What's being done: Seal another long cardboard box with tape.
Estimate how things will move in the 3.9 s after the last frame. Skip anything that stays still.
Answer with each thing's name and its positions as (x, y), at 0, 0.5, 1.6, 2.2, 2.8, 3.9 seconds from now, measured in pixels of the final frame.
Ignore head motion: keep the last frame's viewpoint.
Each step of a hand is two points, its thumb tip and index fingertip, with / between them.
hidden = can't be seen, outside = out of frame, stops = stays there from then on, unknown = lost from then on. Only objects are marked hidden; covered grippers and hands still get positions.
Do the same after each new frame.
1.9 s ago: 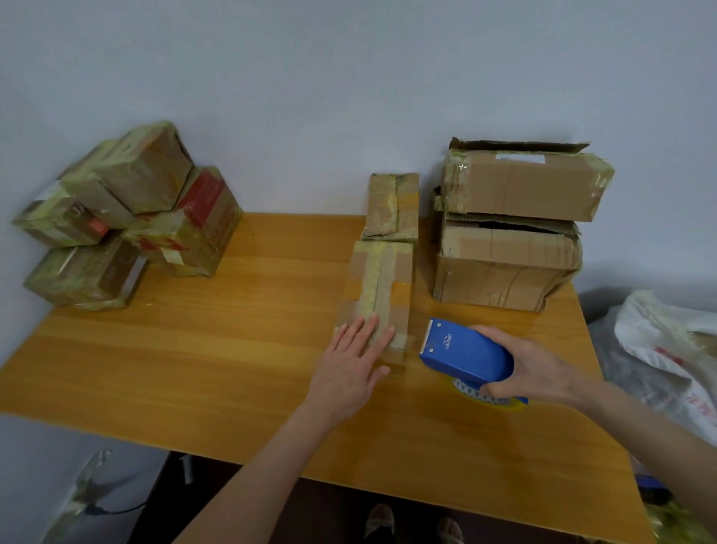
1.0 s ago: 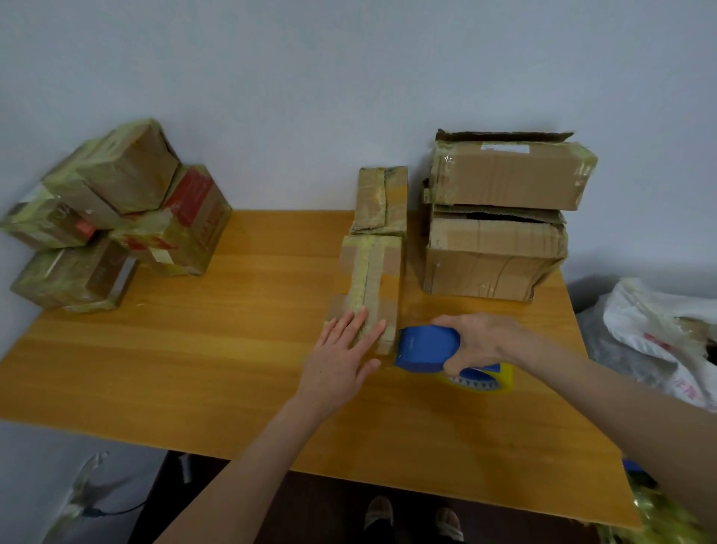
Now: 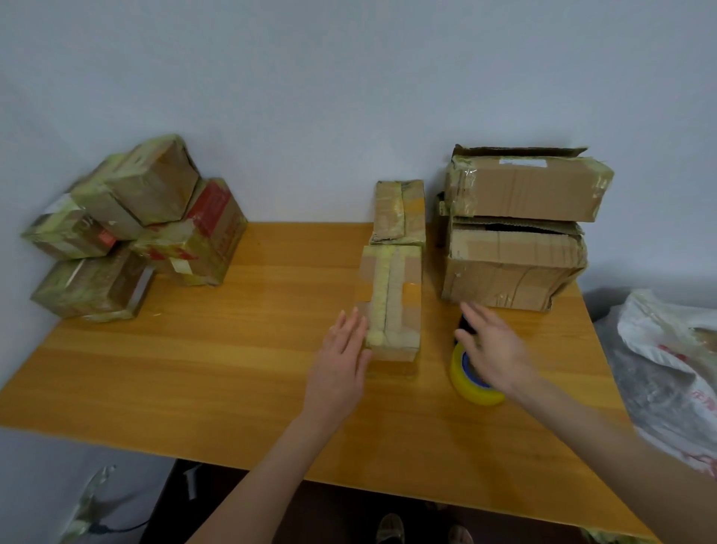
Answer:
long cardboard box with yellow tape stripe: (390, 305) (390, 305) (389, 308) (388, 306) (390, 303) (284, 290)
left hand: (371, 343)/(364, 315) (359, 340)/(351, 321) (367, 369)/(350, 354) (363, 344)/(346, 315) (369, 326)/(348, 310) (252, 297)/(238, 292)
right hand: (456, 329)/(463, 300) (417, 341)/(429, 314) (406, 364)/(416, 315) (415, 351)/(422, 308) (392, 332)/(414, 298) (278, 317)/(306, 292)

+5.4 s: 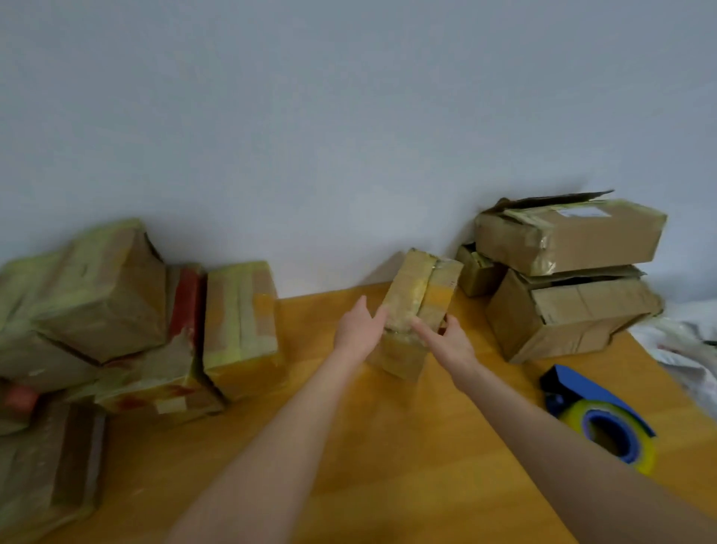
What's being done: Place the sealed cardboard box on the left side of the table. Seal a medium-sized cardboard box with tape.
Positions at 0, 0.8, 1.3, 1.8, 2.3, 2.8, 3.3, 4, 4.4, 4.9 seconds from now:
blue tape dispenser with yellow tape roll: (600, 417) (600, 417) (600, 417) (637, 434) (685, 380) (647, 364) (634, 364) (637, 389) (670, 388) (680, 402)
worn cardboard box with orange tape patch: (416, 312) (537, 419) (588, 439) (567, 437) (540, 450) (543, 459) (537, 460) (549, 440) (603, 464) (603, 464)
left hand: (385, 304)/(360, 295) (479, 385)/(431, 362) (539, 415)/(498, 372) (587, 460)/(528, 370) (580, 465)/(514, 381) (496, 424)/(455, 418) (507, 381)/(474, 376) (474, 413)/(459, 423) (545, 365)/(556, 387) (533, 387)/(540, 392)
right hand: (411, 317)/(438, 311) (563, 367)/(554, 348) (625, 391)/(630, 364) (637, 434)/(670, 429) (678, 383)/(674, 365) (652, 362)/(630, 341) (637, 362)/(625, 340) (645, 400)/(615, 356) outside/(627, 354) (712, 424)/(645, 360)

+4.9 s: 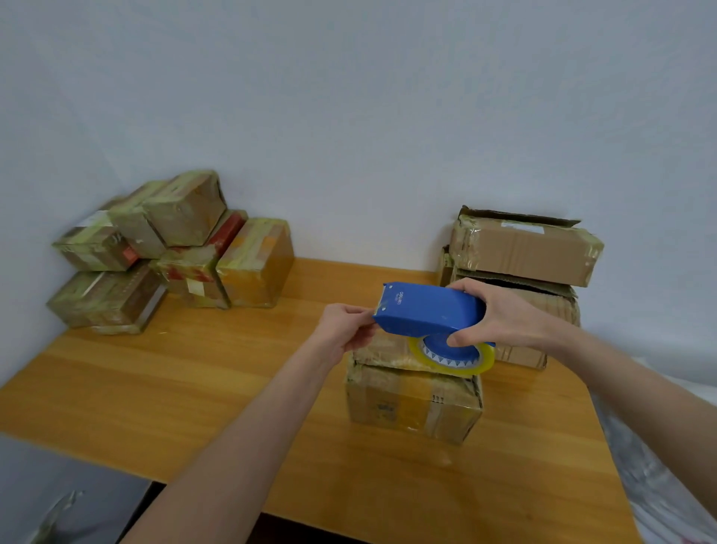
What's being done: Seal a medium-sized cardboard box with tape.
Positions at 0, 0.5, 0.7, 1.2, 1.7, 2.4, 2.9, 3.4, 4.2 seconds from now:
blue tape dispenser with yellow tape roll: (438, 325) (468, 348) (467, 349) (469, 356) (460, 354) (504, 381) (501, 384) (495, 383) (528, 411)
worn cardboard box with orange tape patch: (413, 389) (413, 389) (413, 389) (413, 389) (413, 389) (419, 387) (423, 386) (403, 378) (405, 378)
left hand: (378, 314)/(380, 317) (329, 334)/(327, 344) (334, 340)/(331, 351) (343, 351)/(318, 327) (404, 397)/(392, 345) (403, 398)/(407, 360) (405, 389)/(381, 339) (418, 400)/(421, 353) (439, 416)/(442, 363)
right hand: (447, 342)/(436, 300) (473, 358)/(457, 321) (472, 361)/(453, 317) (461, 366)/(450, 323) (450, 363)/(443, 316) (503, 395)/(489, 349) (511, 409)/(493, 363) (487, 402)/(476, 354) (533, 424)/(511, 378)

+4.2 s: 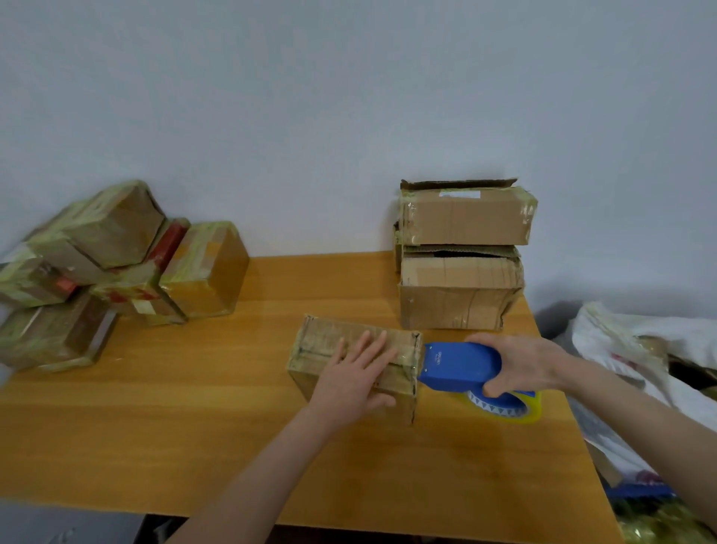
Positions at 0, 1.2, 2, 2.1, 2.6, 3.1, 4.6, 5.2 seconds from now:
blue tape dispenser with yellow tape roll: (477, 377) (471, 387) (489, 355) (486, 350) (460, 321) (431, 323) (433, 361) (423, 367)
worn cardboard box with orange tape patch: (355, 366) (356, 363) (354, 361) (352, 357) (364, 333) (359, 330) stops
left hand: (394, 397)/(394, 344) (402, 398)/(407, 351) (410, 383)/(394, 336) (387, 391)/(389, 343) (358, 346)/(366, 318) (390, 288)/(393, 303) (308, 346)/(312, 357) (310, 351)/(304, 333)
right hand: (482, 389)/(461, 347) (471, 403)/(454, 357) (482, 362)/(483, 330) (480, 360)/(485, 332) (473, 342)/(458, 307) (455, 346)/(432, 305) (444, 380)/(427, 332) (430, 389)/(418, 340)

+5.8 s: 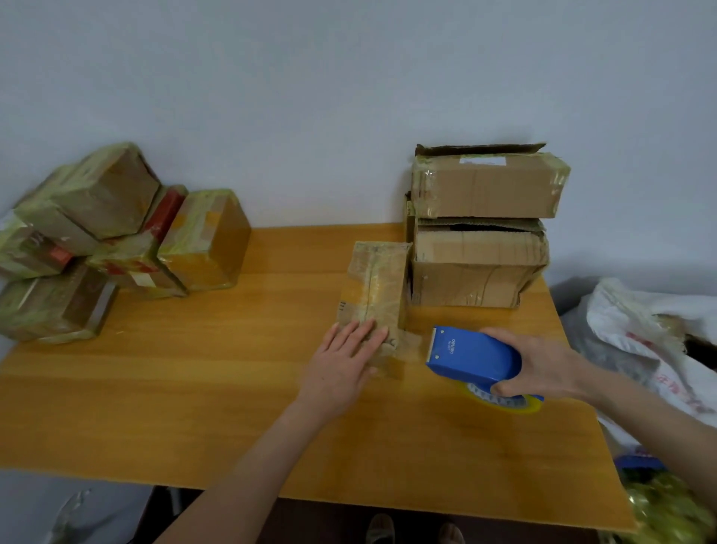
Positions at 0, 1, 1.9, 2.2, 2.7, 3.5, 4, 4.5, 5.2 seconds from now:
blue tape dispenser with yellow tape roll: (482, 365) (456, 366) (468, 370) (468, 370) (468, 370) (468, 370) (468, 370) (465, 374) (447, 355)
worn cardboard box with orange tape patch: (374, 303) (374, 303) (367, 311) (367, 311) (367, 309) (331, 315) (350, 326) (365, 308) (353, 308)
left hand: (371, 367)/(380, 329) (384, 370)/(382, 327) (339, 327)/(335, 317) (340, 345)/(333, 335) (361, 340)/(340, 323) (297, 323)/(324, 295) (364, 335)/(320, 300) (381, 355)/(387, 306) (362, 353)/(369, 307)
right hand: (489, 389)/(470, 336) (451, 353)/(459, 351) (384, 323)/(402, 311) (391, 342)/(406, 312) (371, 345)/(401, 328) (372, 332)/(369, 323) (376, 327)/(399, 312) (467, 376)/(491, 370) (436, 357)/(453, 337)

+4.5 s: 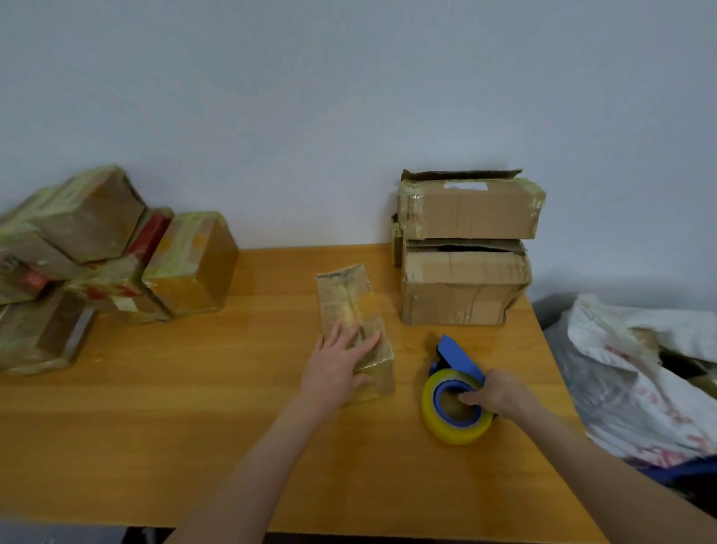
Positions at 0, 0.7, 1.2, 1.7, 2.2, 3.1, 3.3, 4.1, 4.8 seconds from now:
blue tape dispenser with yellow tape roll: (457, 391) (440, 373) (422, 341) (411, 348) (429, 357) (409, 374) (410, 372) (450, 376) (424, 379)
left hand: (374, 375)/(378, 326) (354, 374)/(360, 327) (358, 302)/(371, 323) (354, 322)/(359, 338) (272, 340)/(275, 355) (296, 358)/(297, 371) (282, 361)/(269, 340) (345, 389)/(358, 341) (346, 386)/(359, 339)
right hand: (458, 394)/(481, 387) (428, 375)/(443, 355) (441, 371)/(426, 317) (432, 379)/(416, 321) (453, 372)/(430, 327) (430, 399)/(411, 350) (427, 401)/(415, 352) (460, 397)/(436, 342) (420, 387)/(400, 347)

